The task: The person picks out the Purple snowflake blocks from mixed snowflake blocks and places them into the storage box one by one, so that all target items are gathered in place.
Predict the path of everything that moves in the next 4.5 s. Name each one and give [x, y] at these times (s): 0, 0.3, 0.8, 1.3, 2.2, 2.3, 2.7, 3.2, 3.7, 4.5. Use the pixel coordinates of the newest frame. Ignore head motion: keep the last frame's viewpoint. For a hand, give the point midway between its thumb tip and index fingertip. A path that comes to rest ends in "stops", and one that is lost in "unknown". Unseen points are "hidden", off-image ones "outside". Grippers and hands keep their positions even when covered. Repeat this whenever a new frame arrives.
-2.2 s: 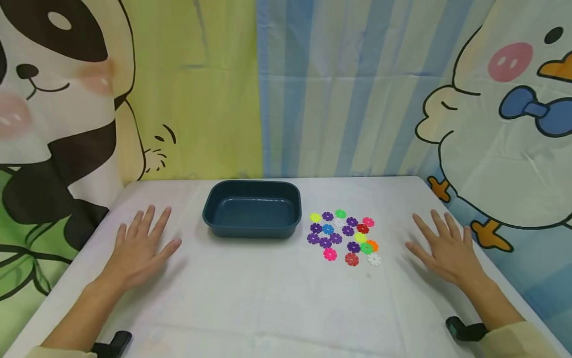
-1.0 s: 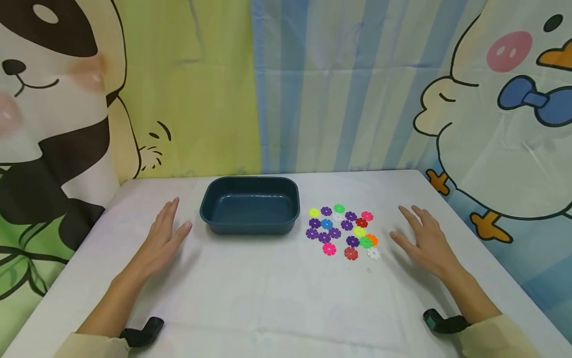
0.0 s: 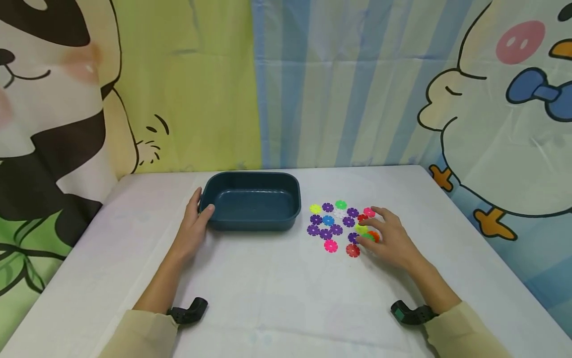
purple snowflake block: [353, 238] [353, 238] [353, 237] [353, 237] [348, 235] [348, 234] [345, 222] [331, 206] [324, 199] [296, 192]
right hand: [358, 234] [354, 237] [352, 238] [350, 238] [342, 239] [342, 236] [340, 223] [328, 206] [321, 198] [294, 190]

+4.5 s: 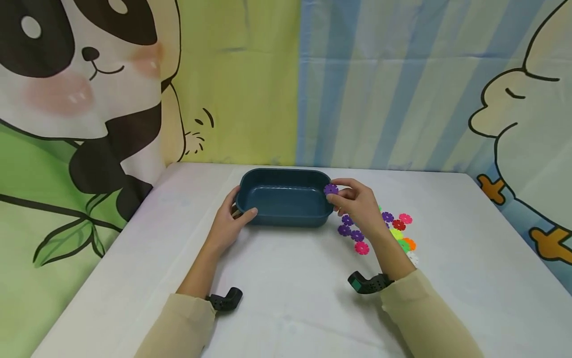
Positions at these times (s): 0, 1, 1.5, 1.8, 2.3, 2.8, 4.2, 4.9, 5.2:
purple snowflake block: [331, 190] [300, 180] [292, 179] [287, 179] [279, 178] [269, 179] [265, 192] stops
right hand: [328, 188] [296, 179] [287, 178] [282, 178] [274, 176] [264, 179] [261, 192] stops

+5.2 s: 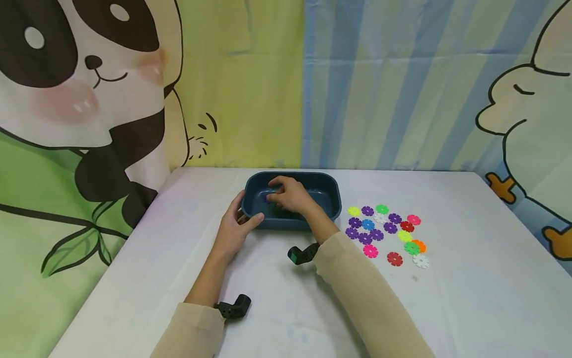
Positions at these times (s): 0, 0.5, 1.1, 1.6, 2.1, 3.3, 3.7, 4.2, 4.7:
right hand: [265, 191] [268, 191] [275, 192] [282, 191] [290, 190] [308, 200] [316, 200] [330, 201] [344, 204]

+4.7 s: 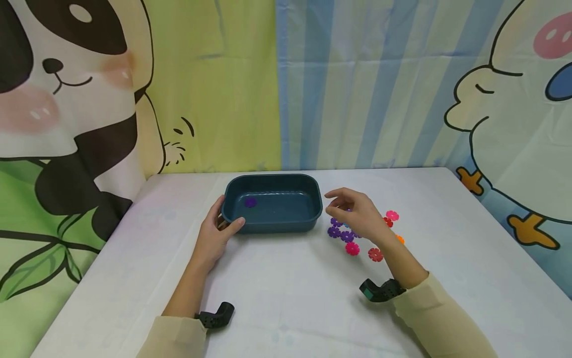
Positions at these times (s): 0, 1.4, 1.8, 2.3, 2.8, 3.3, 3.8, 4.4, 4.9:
purple snowflake block: [333, 232] [333, 231] [332, 231] [334, 231] [333, 231] [334, 229] [335, 217] [336, 210] [333, 206]
right hand: [325, 204] [331, 232] [331, 234] [331, 234] [331, 235] [331, 232] [334, 220] [334, 210] [331, 205]

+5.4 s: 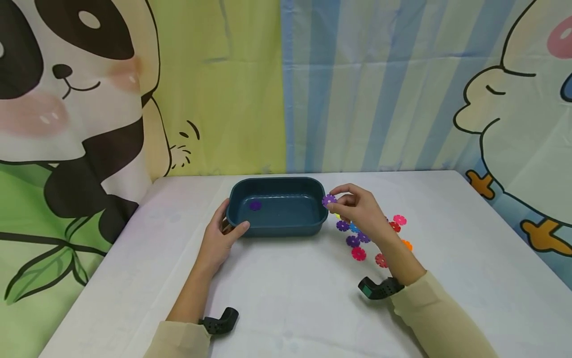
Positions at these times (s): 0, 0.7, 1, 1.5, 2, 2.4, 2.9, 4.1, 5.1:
purple snowflake block: [329, 201] [316, 194] [310, 193] [303, 192] [298, 189] [292, 189] [284, 191] [269, 194] [268, 205]
right hand: [327, 200] [315, 192] [309, 191] [302, 190] [297, 188] [290, 188] [282, 189] [267, 195] [267, 205]

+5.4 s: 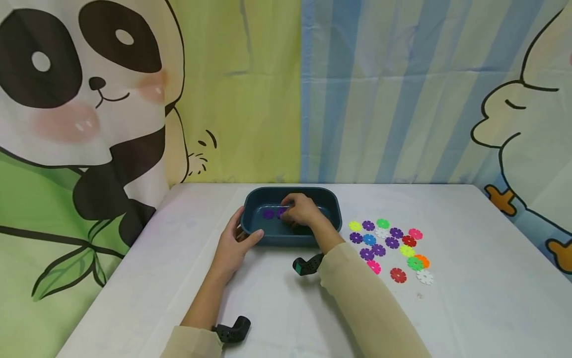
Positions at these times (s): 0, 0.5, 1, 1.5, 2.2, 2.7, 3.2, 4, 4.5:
right hand: [279, 212] [283, 209] [283, 204] [283, 206] [293, 208] [299, 211] [305, 213] [316, 215] [324, 217]

